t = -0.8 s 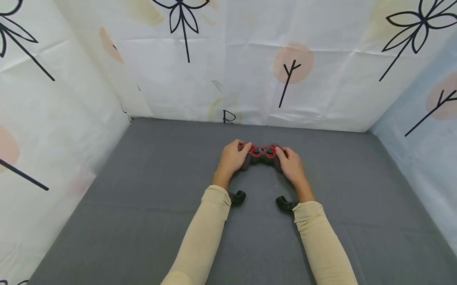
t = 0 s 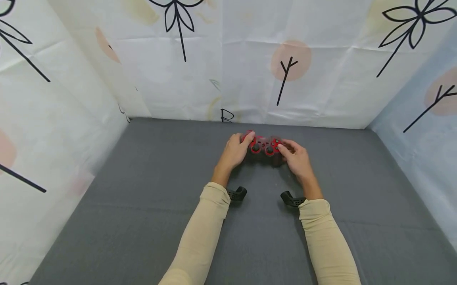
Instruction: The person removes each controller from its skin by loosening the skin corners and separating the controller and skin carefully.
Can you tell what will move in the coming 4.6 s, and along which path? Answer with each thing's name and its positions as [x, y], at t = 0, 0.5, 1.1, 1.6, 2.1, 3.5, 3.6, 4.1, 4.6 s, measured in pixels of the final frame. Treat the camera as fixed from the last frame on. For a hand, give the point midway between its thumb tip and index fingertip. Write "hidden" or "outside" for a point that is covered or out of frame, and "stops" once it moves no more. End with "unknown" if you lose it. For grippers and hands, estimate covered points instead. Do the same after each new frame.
left hand: [250, 137] [257, 136] [259, 142] [257, 145] [259, 146] [262, 145] [262, 145] [264, 147] [263, 149]
right hand: [279, 143] [277, 143] [277, 143] [269, 150] [274, 154] [279, 141] [280, 141] [285, 142] [289, 140]

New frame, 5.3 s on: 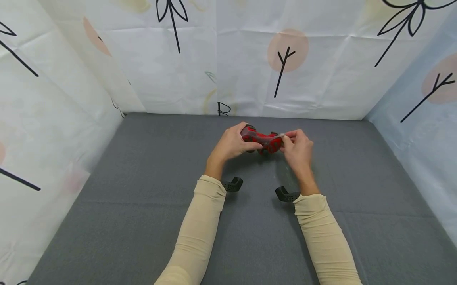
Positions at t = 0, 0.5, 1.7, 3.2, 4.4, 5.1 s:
red game controller: [261, 140] [256, 139] [253, 139] [274, 139] [279, 147] [276, 151]
translucent gray controller skin: [261, 141] [258, 141] [255, 141] [273, 142] [278, 148] [276, 152]
left hand: [256, 138] [251, 137] [247, 135] [267, 136] [272, 141] [266, 137]
right hand: [284, 135] [278, 137] [275, 139] [282, 130] [289, 133] [283, 137]

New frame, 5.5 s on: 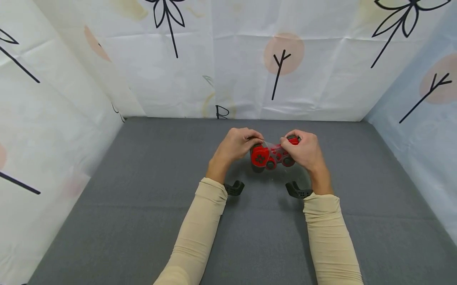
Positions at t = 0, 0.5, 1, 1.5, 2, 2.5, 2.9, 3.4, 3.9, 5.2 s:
red game controller: [276, 154] [276, 152] [278, 146] [281, 141] [286, 138] [286, 139] [282, 139] [282, 139] [273, 136] [268, 127]
translucent gray controller skin: [275, 154] [275, 152] [276, 146] [279, 144] [283, 143] [283, 144] [279, 144] [280, 144] [273, 141] [269, 133]
left hand: [262, 142] [256, 140] [256, 135] [253, 134] [257, 140] [258, 142] [257, 137] [275, 137] [265, 134] [260, 124]
right hand: [282, 140] [284, 139] [289, 133] [298, 131] [306, 132] [303, 132] [296, 131] [292, 127] [291, 125] [296, 121]

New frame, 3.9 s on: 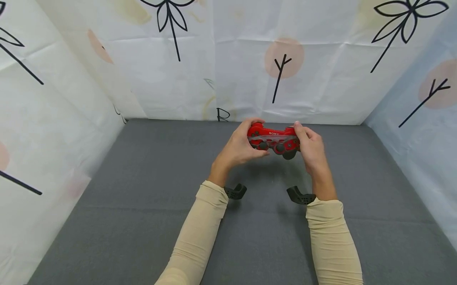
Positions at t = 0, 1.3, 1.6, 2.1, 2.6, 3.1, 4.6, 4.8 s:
red game controller: [274, 139] [269, 130] [267, 130] [262, 129] [262, 133] [262, 136] [271, 135] [271, 134]
translucent gray controller skin: [274, 143] [270, 136] [268, 136] [262, 136] [261, 140] [261, 142] [271, 140] [271, 139]
left hand: [266, 137] [261, 127] [260, 129] [257, 127] [256, 130] [256, 132] [263, 130] [263, 129]
right hand: [291, 128] [297, 124] [292, 123] [275, 129] [271, 138] [274, 145] [292, 128] [294, 129]

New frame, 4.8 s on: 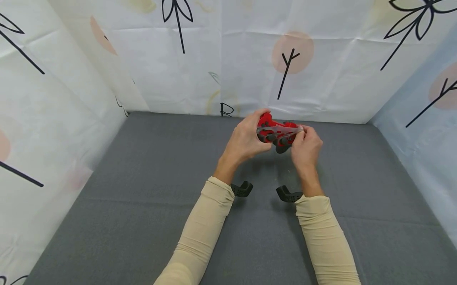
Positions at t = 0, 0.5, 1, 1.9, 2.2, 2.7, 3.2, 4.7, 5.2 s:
red game controller: [277, 131] [271, 121] [261, 118] [266, 122] [267, 127] [267, 125] [262, 122] [272, 138] [272, 143]
translucent gray controller skin: [277, 136] [272, 127] [262, 125] [266, 131] [267, 134] [266, 132] [260, 131] [270, 144] [270, 149]
left hand: [269, 126] [262, 117] [252, 114] [259, 119] [264, 122] [264, 122] [257, 117] [271, 131] [265, 130]
right hand: [300, 126] [300, 119] [288, 121] [278, 130] [280, 135] [280, 132] [272, 136] [282, 135] [282, 138]

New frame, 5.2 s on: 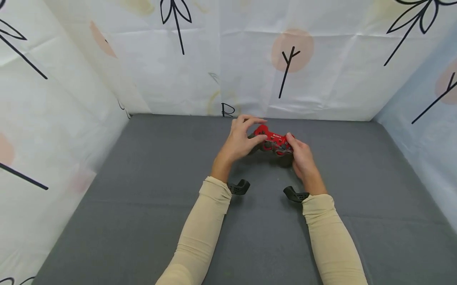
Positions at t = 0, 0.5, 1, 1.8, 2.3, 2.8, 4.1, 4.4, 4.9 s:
left hand: [266, 129] [267, 141] [264, 142] [261, 144] [262, 147] [262, 148] [264, 141] [263, 146] [256, 146]
right hand: [284, 137] [285, 138] [283, 139] [283, 142] [284, 142] [284, 139] [293, 135] stops

